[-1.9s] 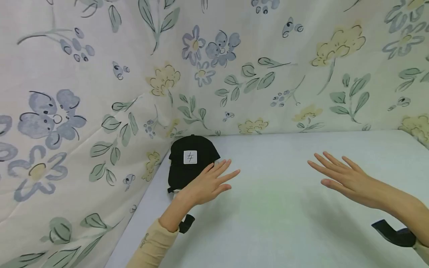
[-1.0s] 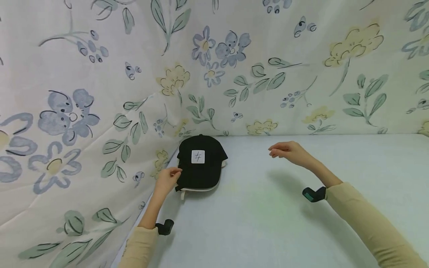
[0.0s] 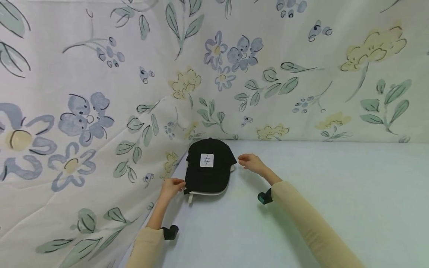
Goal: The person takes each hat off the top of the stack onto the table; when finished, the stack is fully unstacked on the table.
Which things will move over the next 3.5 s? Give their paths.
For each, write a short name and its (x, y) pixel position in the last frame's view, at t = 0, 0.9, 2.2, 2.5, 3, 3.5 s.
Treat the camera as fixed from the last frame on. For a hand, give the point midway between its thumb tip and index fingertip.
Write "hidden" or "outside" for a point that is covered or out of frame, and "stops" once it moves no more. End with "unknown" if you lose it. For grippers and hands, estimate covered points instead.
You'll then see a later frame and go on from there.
black cap with white label: (208, 165) (209, 166) (224, 156) (240, 152) (269, 150) (301, 150)
left hand: (183, 184) (186, 184) (200, 176) (215, 172) (243, 170) (272, 171)
right hand: (239, 160) (232, 159) (247, 145) (265, 141) (296, 139) (334, 138)

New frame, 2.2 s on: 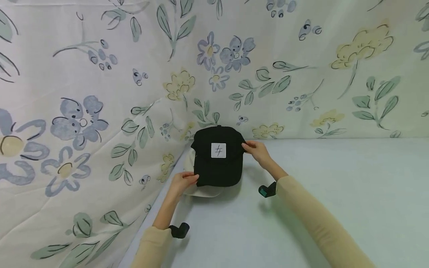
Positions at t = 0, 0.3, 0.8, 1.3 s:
black cap with white label: (219, 156) (234, 151) (263, 148) (293, 148)
left hand: (195, 176) (211, 172) (238, 169) (266, 169)
right hand: (242, 144) (259, 140) (289, 137) (326, 135)

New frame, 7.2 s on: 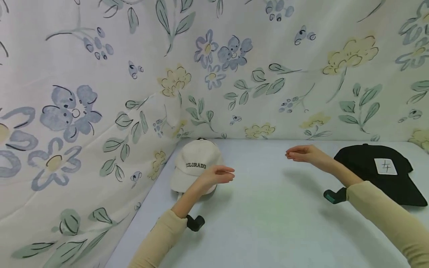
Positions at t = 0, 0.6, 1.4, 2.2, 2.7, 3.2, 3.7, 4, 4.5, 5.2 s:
white COLORADO cap: (196, 165) (196, 165) (196, 165) (199, 167) (199, 168) (199, 166) (205, 159) (217, 152) (245, 147) (289, 146)
left hand: (232, 175) (191, 188) (169, 193) (171, 191) (173, 193) (175, 194) (181, 186) (194, 180) (222, 173) (263, 173)
right hand: (290, 154) (260, 160) (229, 174) (220, 174) (218, 170) (218, 168) (225, 159) (239, 151) (268, 145) (315, 146)

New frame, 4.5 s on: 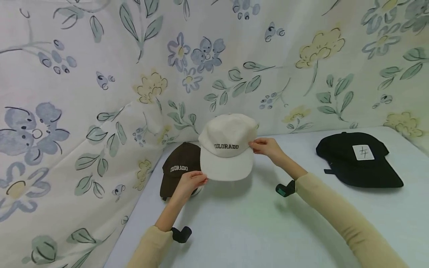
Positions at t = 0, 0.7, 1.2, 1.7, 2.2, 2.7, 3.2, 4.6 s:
white COLORADO cap: (227, 147) (269, 143) (288, 144) (293, 148) (295, 153) (295, 156) (295, 156) (291, 157)
left hand: (206, 177) (246, 172) (267, 174) (276, 178) (279, 184) (282, 186) (281, 186) (246, 175)
right hand: (250, 144) (295, 140) (316, 141) (319, 145) (320, 149) (319, 152) (318, 156) (300, 151)

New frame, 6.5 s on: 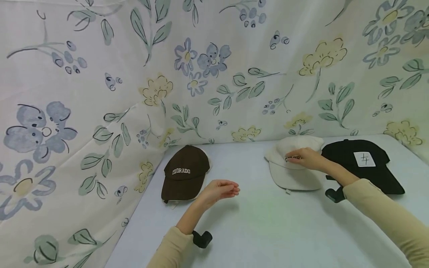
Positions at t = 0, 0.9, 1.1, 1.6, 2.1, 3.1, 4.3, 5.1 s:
brown COLORADO cap: (184, 173) (184, 173) (184, 173) (184, 173) (184, 173) (184, 172) (197, 155) (238, 148)
left hand: (236, 187) (195, 186) (184, 188) (162, 196) (156, 197) (160, 198) (171, 179) (215, 168)
right hand: (287, 159) (246, 162) (237, 163) (218, 170) (214, 170) (207, 168) (221, 147) (265, 141)

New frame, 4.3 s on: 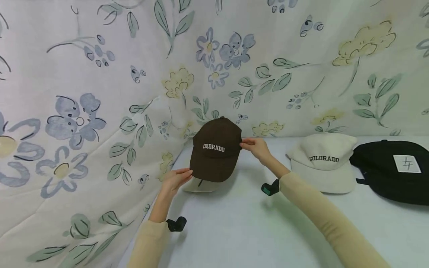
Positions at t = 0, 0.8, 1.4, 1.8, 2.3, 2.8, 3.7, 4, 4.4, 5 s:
brown COLORADO cap: (215, 150) (259, 144) (268, 154) (267, 160) stops
left hand: (190, 172) (233, 163) (244, 174) (244, 181) (247, 182) (246, 182) (244, 182) (244, 179) (237, 172) (214, 171)
right hand: (241, 143) (288, 138) (297, 150) (294, 152) (291, 151) (293, 153) (290, 154) (293, 150) (292, 146) (269, 146)

